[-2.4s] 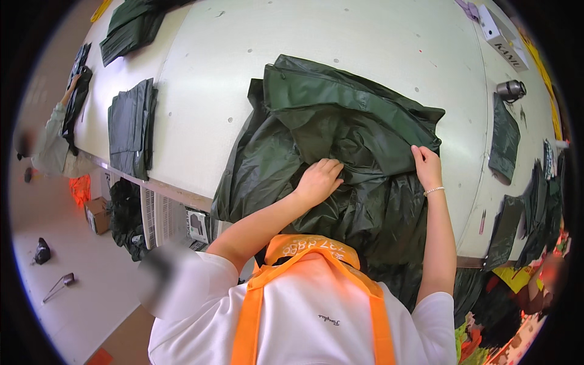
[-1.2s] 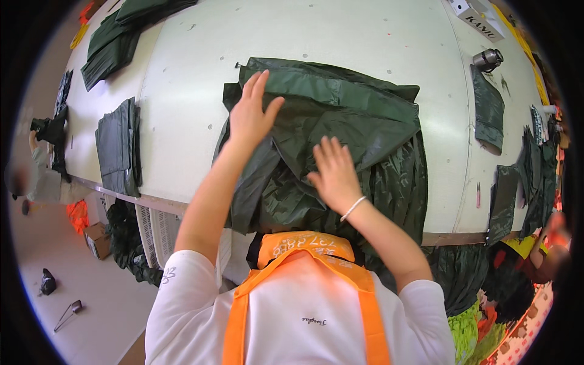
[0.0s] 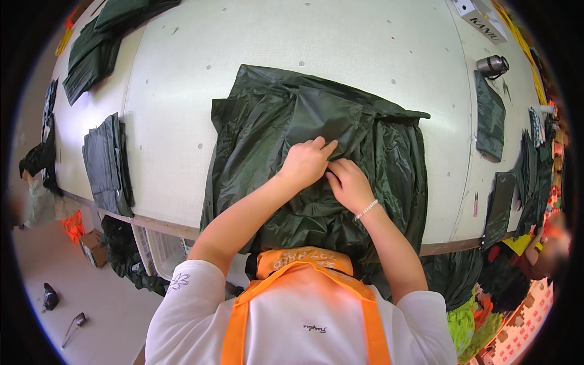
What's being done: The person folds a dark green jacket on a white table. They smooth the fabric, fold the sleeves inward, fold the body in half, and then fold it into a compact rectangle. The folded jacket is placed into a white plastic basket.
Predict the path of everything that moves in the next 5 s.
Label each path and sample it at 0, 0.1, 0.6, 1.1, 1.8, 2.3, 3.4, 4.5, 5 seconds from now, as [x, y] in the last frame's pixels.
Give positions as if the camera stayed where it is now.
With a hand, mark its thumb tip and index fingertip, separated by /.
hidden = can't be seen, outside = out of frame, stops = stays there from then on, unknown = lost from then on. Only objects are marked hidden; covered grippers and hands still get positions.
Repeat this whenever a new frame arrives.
dark green rain jacket: [318, 169] [318, 170] [321, 181] [320, 174] [321, 177] [322, 173] [321, 161] [330, 163] [346, 162]
left hand: [322, 159]/[335, 141] [322, 159]/[332, 142] [327, 167]/[331, 147] [318, 159]/[317, 153] [324, 154]/[324, 145] [321, 134]/[325, 123] [329, 107]/[337, 94] [385, 109]/[373, 106] [313, 84]/[308, 85]
right hand: [327, 181]/[326, 162] [327, 203]/[329, 174] [333, 153]/[344, 159] [328, 156]/[333, 151] [332, 138]/[336, 139] [337, 125]/[336, 123] [344, 89]/[346, 88] [387, 104]/[394, 95] [399, 104]/[398, 103]

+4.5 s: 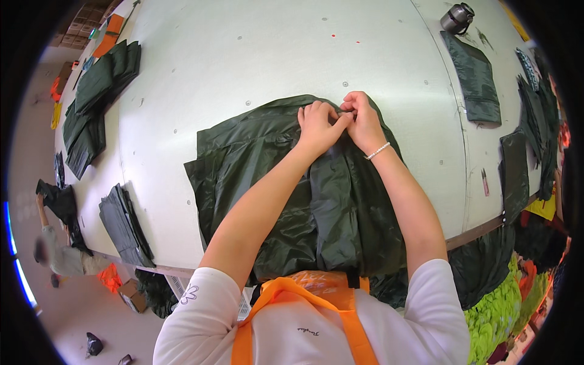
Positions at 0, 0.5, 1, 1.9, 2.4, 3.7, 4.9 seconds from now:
dark green rain jacket: [301, 192] [318, 186] [311, 194] [251, 249] [242, 250] [249, 259] [309, 195]
small pink thread snips: [485, 182] [485, 182] [485, 182] [175, 229] [173, 220] [159, 228] [402, 131]
left hand: [344, 118]/[332, 119] [265, 119]/[261, 121] [201, 155]/[204, 159] [210, 194]/[210, 184] [189, 194]/[195, 190] [204, 191]/[194, 194] [242, 155]/[214, 137]
right hand: [345, 112]/[348, 100] [359, 107]/[358, 106] [489, 185]/[495, 176] [203, 191]/[200, 184] [206, 189]/[212, 174] [196, 199]/[204, 184] [396, 133]/[400, 127]

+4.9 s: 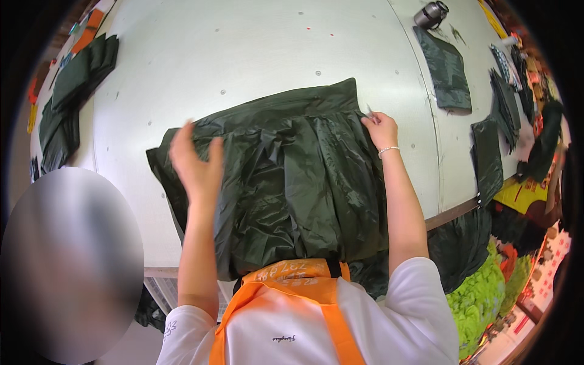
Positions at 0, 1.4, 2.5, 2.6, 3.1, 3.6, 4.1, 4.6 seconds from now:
dark green rain jacket: [283, 182] [261, 204] [323, 360] outside [236, 293] [210, 219] [213, 210] [206, 278]
small pink thread snips: [373, 116] [440, 147] stops
left hand: [217, 139]/[190, 122] [311, 165]/[299, 161] outside/[278, 361] outside/[257, 364] unknown
right hand: [367, 118]/[371, 114] [325, 198]/[322, 180] [419, 340]/[421, 337] [420, 362]/[427, 355] unknown

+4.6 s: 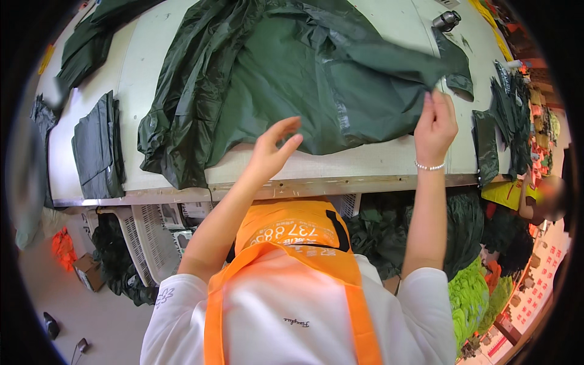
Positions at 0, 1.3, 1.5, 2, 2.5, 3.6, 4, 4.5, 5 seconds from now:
dark green rain jacket: [283, 82] [307, 92] [315, 88] [305, 83] [333, 72] [341, 69] [337, 70] [328, 73] [327, 74]
small pink thread snips: [450, 91] [450, 91] [448, 116] [447, 126] [430, 126] [432, 108] [434, 100] [422, 100] [429, 105]
left hand: [296, 138]/[295, 116] [309, 158]/[301, 143] [340, 194]/[335, 187] [399, 120]/[393, 113] [415, 111]/[411, 89] [420, 106]/[425, 97] [416, 104]/[419, 93] [398, 120]/[400, 107] [413, 110]/[408, 106]
right hand: [420, 105]/[420, 91] [403, 164]/[401, 164] [447, 117]/[450, 113] [449, 124]/[451, 126] [423, 123]/[427, 122] [438, 114]/[445, 107] [446, 105]/[448, 98] [420, 98]/[411, 96] [422, 108]/[420, 106]

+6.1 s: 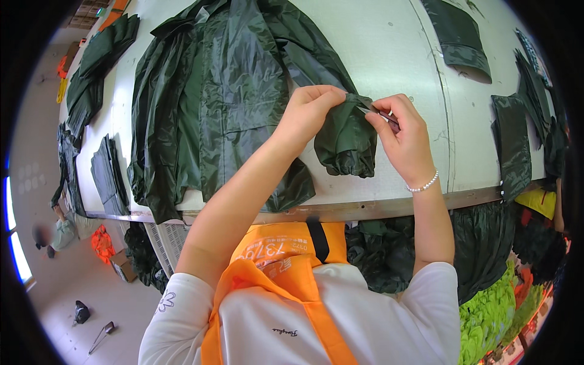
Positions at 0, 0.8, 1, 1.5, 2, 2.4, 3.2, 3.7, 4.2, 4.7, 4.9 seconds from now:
dark green rain jacket: [224, 105] [225, 104] [223, 102] [225, 101] [225, 103] [226, 104] [224, 103] [214, 105] [200, 113] [208, 112] [209, 111]
small pink thread snips: [381, 115] [374, 107] [405, 102] [392, 110] [380, 121] [370, 104] [389, 108] [414, 97] [407, 97] [422, 94] [405, 126]
left hand: [341, 94]/[350, 101] [340, 96]/[351, 103] [323, 88]/[336, 93] [326, 112]/[322, 112] [337, 107]/[340, 112] [344, 108]/[345, 106] [334, 89]/[336, 93] [327, 124]/[321, 95] [361, 100]/[348, 80] [380, 140]/[374, 114] [309, 84]/[305, 79]
right hand: [369, 115]/[377, 110] [371, 107]/[378, 102] [381, 112]/[381, 95] [361, 117]/[361, 107] [360, 118]/[361, 111] [360, 102]/[366, 98] [359, 124]/[367, 111] [394, 84]/[395, 80] [386, 100]/[371, 85] [391, 95]/[390, 94] [382, 133]/[387, 128]

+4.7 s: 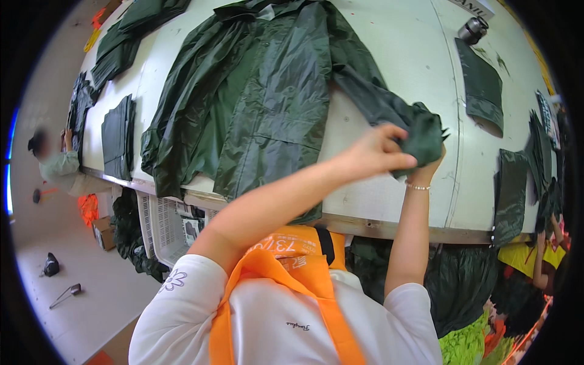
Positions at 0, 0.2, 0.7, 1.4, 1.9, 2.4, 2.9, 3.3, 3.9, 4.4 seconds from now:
dark green rain jacket: [255, 100] [258, 100] [274, 104] [273, 114] [273, 118] [225, 115] [217, 113] [175, 114] [175, 109] [164, 113]
small pink thread snips: [443, 136] [428, 159] [447, 195] [422, 194] [409, 198] [348, 189] [169, 159] [168, 131] [171, 130] [158, 125]
left hand: [405, 167]/[403, 144] [354, 103]/[351, 98] [364, 129]/[357, 119] [373, 180]/[375, 177] [377, 180]/[378, 181] [272, 173]/[271, 157] [169, 154]/[163, 147] [156, 140]/[153, 129] [163, 139]/[163, 128] [158, 135]/[163, 134]
right hand: [417, 131]/[417, 130] [407, 160]/[412, 158] [432, 179]/[441, 182] [410, 198]/[420, 190] [400, 196]/[409, 191] [334, 182]/[325, 173] [163, 161]/[165, 155] [164, 131]/[168, 130] [166, 136]/[170, 133] [153, 129]/[159, 129]

